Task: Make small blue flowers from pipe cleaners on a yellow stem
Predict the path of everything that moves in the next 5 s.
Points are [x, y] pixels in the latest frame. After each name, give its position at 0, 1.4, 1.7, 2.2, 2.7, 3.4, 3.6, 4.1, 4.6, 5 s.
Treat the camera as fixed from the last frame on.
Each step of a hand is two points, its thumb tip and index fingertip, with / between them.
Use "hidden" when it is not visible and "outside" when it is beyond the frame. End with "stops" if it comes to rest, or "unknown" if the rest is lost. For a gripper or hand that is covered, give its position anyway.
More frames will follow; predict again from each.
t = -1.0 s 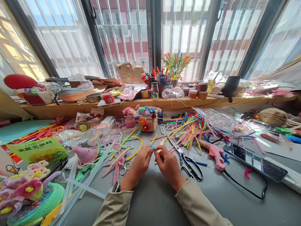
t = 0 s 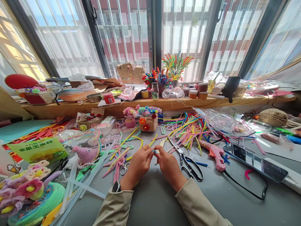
light blue pipe cleaner bundle: [155, 151] [155, 152] [155, 152] [156, 154] [155, 156] [153, 158] [153, 158] [152, 158] [152, 156] [151, 147]
left hand: [153, 153]/[155, 157] [152, 150]/[152, 157] [152, 149]/[151, 156] [154, 151]/[154, 158] [155, 151]/[152, 160] [154, 154]/[150, 164] [155, 154]/[150, 165] [154, 151]/[146, 164] [153, 151]/[150, 161] [136, 140]/[141, 140]
right hand: [157, 154]/[154, 150] [155, 154]/[155, 153] [157, 153]/[156, 155] [158, 152]/[158, 157] [156, 155]/[158, 159] [152, 160]/[155, 159] [153, 161]/[155, 160] [155, 159]/[155, 159] [155, 155]/[154, 157] [157, 151]/[156, 151]

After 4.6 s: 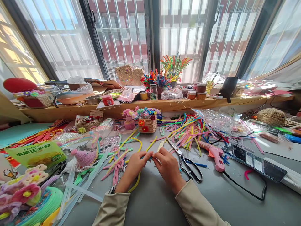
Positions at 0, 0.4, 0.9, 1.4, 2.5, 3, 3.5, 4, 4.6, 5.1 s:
light blue pipe cleaner bundle: [151, 158] [150, 149] [152, 150] [147, 149] [147, 151] [144, 152] stops
left hand: [152, 153]/[149, 163] [135, 142]/[140, 142] [152, 159]/[157, 150] [151, 156]/[151, 157] [149, 156]/[153, 148] [150, 159]/[150, 158] [151, 157]/[149, 162] [151, 154]/[146, 158] [149, 157]/[153, 152] [150, 160]/[151, 157]
right hand: [154, 157]/[153, 159] [156, 153]/[155, 153] [154, 160]/[154, 161] [152, 161]/[154, 164] [151, 163]/[154, 168] [153, 163]/[153, 167] [151, 166]/[154, 168] [148, 162]/[151, 165] [152, 160]/[152, 167] [153, 163]/[152, 171]

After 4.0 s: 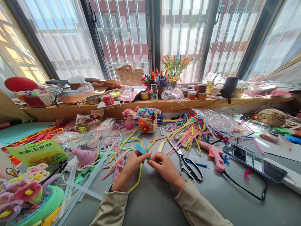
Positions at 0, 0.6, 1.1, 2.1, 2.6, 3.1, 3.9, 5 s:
light blue pipe cleaner bundle: [144, 152] [146, 152] [147, 152] [146, 150] [146, 151] [147, 152] [150, 157] [155, 146]
left hand: [152, 153]/[147, 158] [149, 156]/[153, 152] [151, 159]/[152, 157] [151, 155]/[150, 162] [151, 152]/[147, 158] [151, 153]/[148, 157] [155, 155]/[155, 162] [155, 155]/[158, 147]
right hand: [148, 162]/[152, 165] [153, 160]/[153, 167] [154, 162]/[153, 170] [150, 163]/[152, 169] [148, 160]/[149, 168] [147, 162]/[147, 168] [155, 151]/[158, 160] [161, 148]/[160, 147]

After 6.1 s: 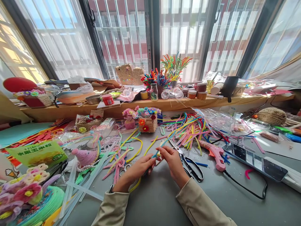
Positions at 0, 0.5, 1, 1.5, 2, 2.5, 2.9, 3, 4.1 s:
light blue pipe cleaner bundle: [158, 153] [157, 152] [157, 152] [158, 152] [157, 151] [150, 142] [149, 141] [150, 141] [139, 133]
black-handled scissors: [185, 159] [185, 159] [185, 159] [185, 159] [185, 159] [182, 158] [180, 158] [180, 160] [162, 162]
left hand: [158, 158]/[158, 166] [157, 155]/[152, 163] [156, 152]/[158, 160] [155, 154]/[156, 152] [153, 153]/[154, 151] [145, 148]/[143, 144] [144, 147]/[141, 144] [143, 146]/[141, 144] [133, 143]/[132, 141]
right hand: [160, 148]/[157, 151] [159, 148]/[159, 154] [158, 149]/[157, 152] [159, 148]/[158, 151] [160, 147]/[159, 150] [184, 166]/[187, 160] [185, 169]/[187, 167] [181, 165]/[187, 168] [164, 174]/[162, 174]

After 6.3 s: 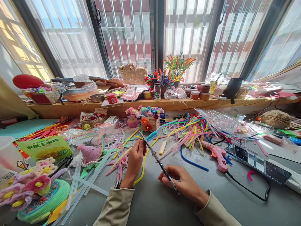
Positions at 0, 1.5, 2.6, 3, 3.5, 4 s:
light blue pipe cleaner bundle: [151, 136] [157, 141] [158, 140] [158, 140] [154, 142] [153, 141]

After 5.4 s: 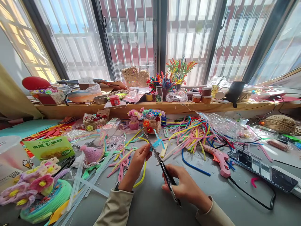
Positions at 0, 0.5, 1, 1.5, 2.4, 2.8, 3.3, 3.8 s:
light blue pipe cleaner bundle: [157, 143] [158, 152] [158, 152] [158, 152] [144, 139] [150, 146] [156, 149] [154, 151]
black-handled scissors: hidden [169, 160] [185, 158] [185, 160] [186, 159] [188, 161] stops
left hand: [151, 146]/[151, 154] [147, 144]/[146, 151] [136, 149]/[139, 149] [138, 150]/[142, 142] [144, 143]/[145, 139] [151, 145]/[151, 146] [156, 150]/[162, 149] [157, 152]/[161, 150]

